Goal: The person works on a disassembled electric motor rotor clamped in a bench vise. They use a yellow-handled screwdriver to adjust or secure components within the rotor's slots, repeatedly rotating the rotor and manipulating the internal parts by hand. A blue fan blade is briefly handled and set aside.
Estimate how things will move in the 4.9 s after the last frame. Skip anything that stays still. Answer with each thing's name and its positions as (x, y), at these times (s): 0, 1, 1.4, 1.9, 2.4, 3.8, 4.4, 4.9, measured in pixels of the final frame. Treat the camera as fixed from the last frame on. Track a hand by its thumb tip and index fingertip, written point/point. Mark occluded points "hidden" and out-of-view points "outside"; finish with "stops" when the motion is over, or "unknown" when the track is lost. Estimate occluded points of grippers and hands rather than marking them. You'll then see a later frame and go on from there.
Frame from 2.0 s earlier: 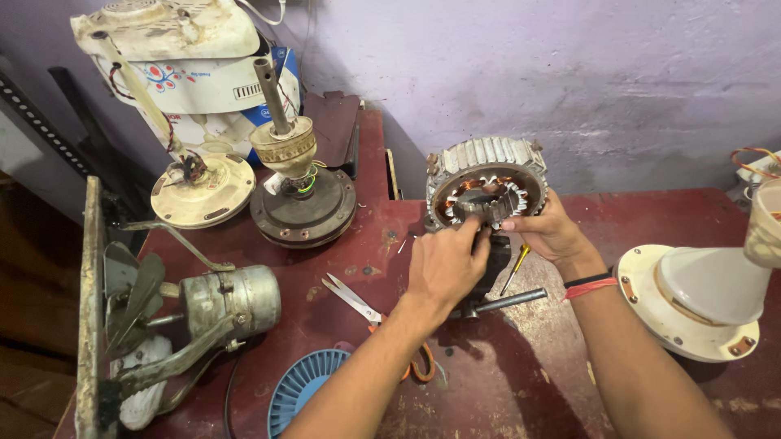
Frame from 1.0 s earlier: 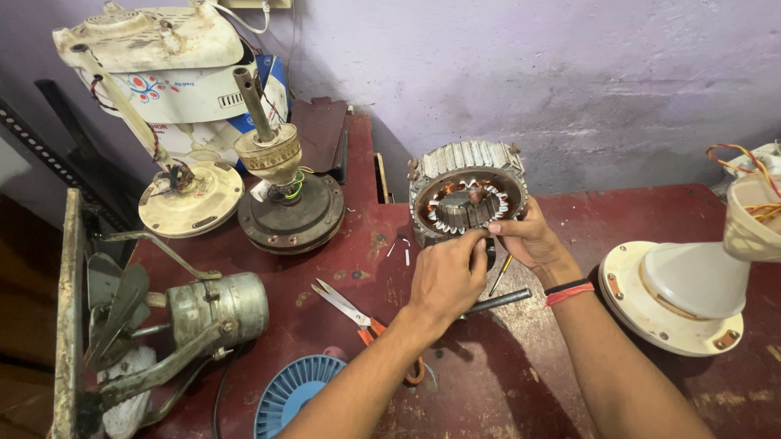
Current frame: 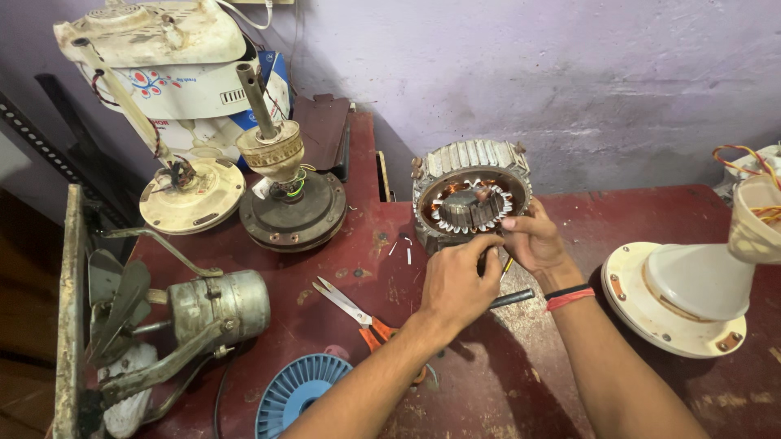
left hand: (494, 250)/(500, 242) (489, 238)/(486, 237) (472, 222)/(474, 232) (467, 222)/(463, 232) (478, 229)/(477, 235) (478, 240)/(471, 206) (488, 247)/(486, 245) (505, 260)/(500, 252)
right hand: (506, 222)/(490, 186) (499, 225)/(494, 189) (497, 225)/(490, 187) (497, 226)/(489, 188) (502, 217)/(492, 184) (491, 162)/(480, 167) (490, 169)/(484, 174) (505, 156)/(494, 155)

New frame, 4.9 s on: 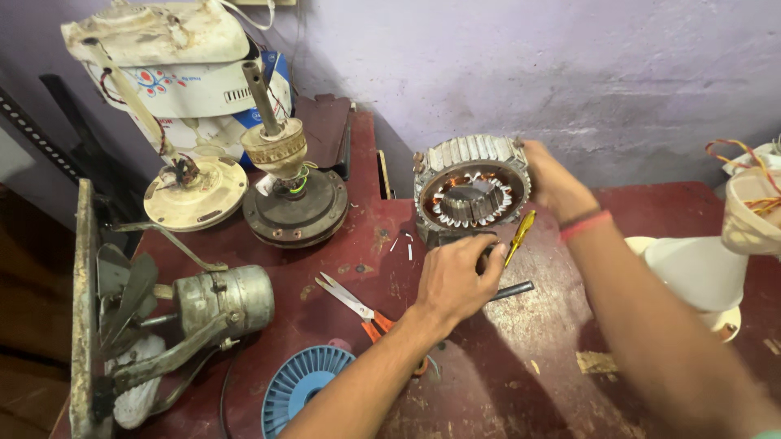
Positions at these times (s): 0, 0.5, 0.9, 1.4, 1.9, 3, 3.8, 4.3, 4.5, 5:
left hand: (502, 248)/(497, 242) (481, 241)/(484, 229) (465, 239)/(469, 200) (462, 240)/(474, 192) (475, 229)/(473, 203) (476, 227)/(474, 214) (475, 230)/(474, 218) (475, 225)/(471, 191) (475, 225)/(466, 190) (477, 230)/(464, 197)
right hand: (502, 151)/(491, 150) (499, 227)/(499, 230) (492, 230)/(505, 233) (486, 233)/(489, 225) (488, 240)/(490, 230) (496, 152)/(480, 157) (488, 167)/(479, 172) (488, 157)/(478, 172) (517, 155)/(490, 167) (522, 166)/(488, 170)

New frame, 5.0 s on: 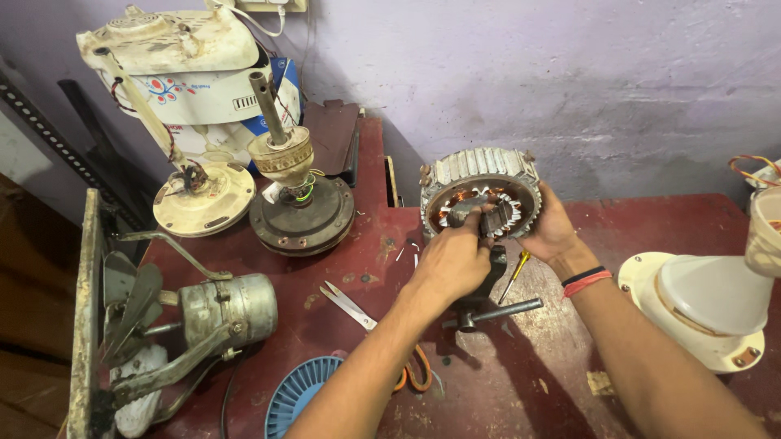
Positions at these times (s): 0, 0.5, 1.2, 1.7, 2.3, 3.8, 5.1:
left hand: (486, 242)/(474, 208) (486, 242)/(478, 217) (510, 266)/(502, 275) (504, 287)/(504, 284) (510, 280)/(505, 278) (485, 234)/(438, 193) (406, 281)/(383, 224)
right hand: (535, 176)/(499, 179) (556, 206)/(502, 193) (497, 236)/(496, 200) (494, 241)/(493, 198) (488, 241)/(491, 200) (498, 240)/(499, 194) (496, 379)/(503, 380)

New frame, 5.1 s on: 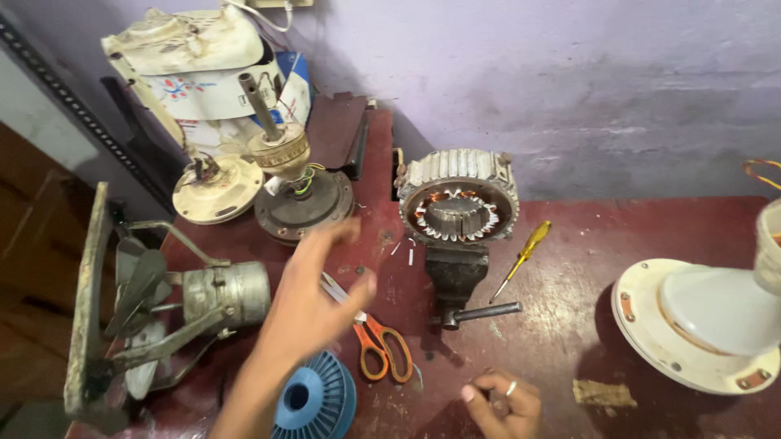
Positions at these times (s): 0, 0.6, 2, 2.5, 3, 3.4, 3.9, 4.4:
blue plastic wire spool: (307, 398) (336, 367) (277, 422) (279, 427) (264, 414) stops
left hand: (364, 288)/(347, 231) (332, 423)/(312, 296) outside/(232, 359) outside/(265, 379) (388, 306)/(390, 274) (425, 272)/(434, 256) (406, 254)/(399, 254) (419, 258)/(406, 248)
right hand: (468, 385)/(475, 387) (372, 429)/(376, 336) (526, 408)/(551, 422) (552, 427)/(557, 426) (481, 436)/(468, 413) (548, 372)/(551, 371) (465, 301)/(483, 292) (491, 281)/(494, 279)

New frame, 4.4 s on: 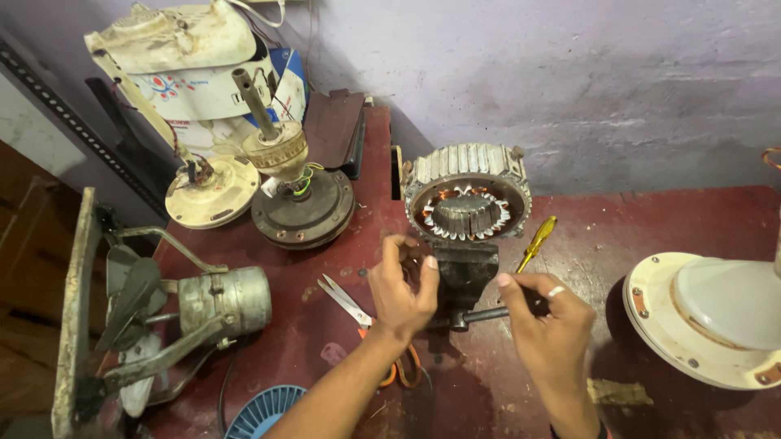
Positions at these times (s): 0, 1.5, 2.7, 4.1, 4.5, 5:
left hand: (429, 258)/(415, 248) (471, 266)/(465, 263) (470, 242)/(457, 242) (467, 246)/(461, 243) (461, 243)/(456, 239) (451, 260)/(465, 231)
right hand: (505, 280)/(508, 277) (515, 275)/(523, 284) (485, 256)/(493, 249) (476, 267)/(487, 252) (477, 258)/(480, 252) (476, 248)/(482, 244)

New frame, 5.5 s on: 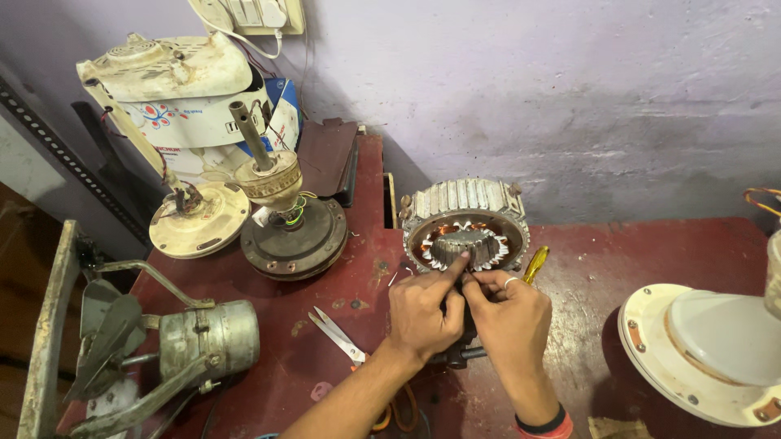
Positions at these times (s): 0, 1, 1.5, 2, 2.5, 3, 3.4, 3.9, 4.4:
left hand: (451, 291)/(466, 254) (475, 283)/(468, 242) (475, 283)/(463, 241) (472, 279)/(462, 250) stops
right hand: (470, 278)/(474, 274) (480, 268)/(484, 272) (485, 277)/(489, 280) (494, 290)/(496, 296) (500, 304)/(500, 326) (514, 342)/(518, 363) (505, 357)/(513, 368) (484, 289)/(500, 280) (487, 271)/(491, 266)

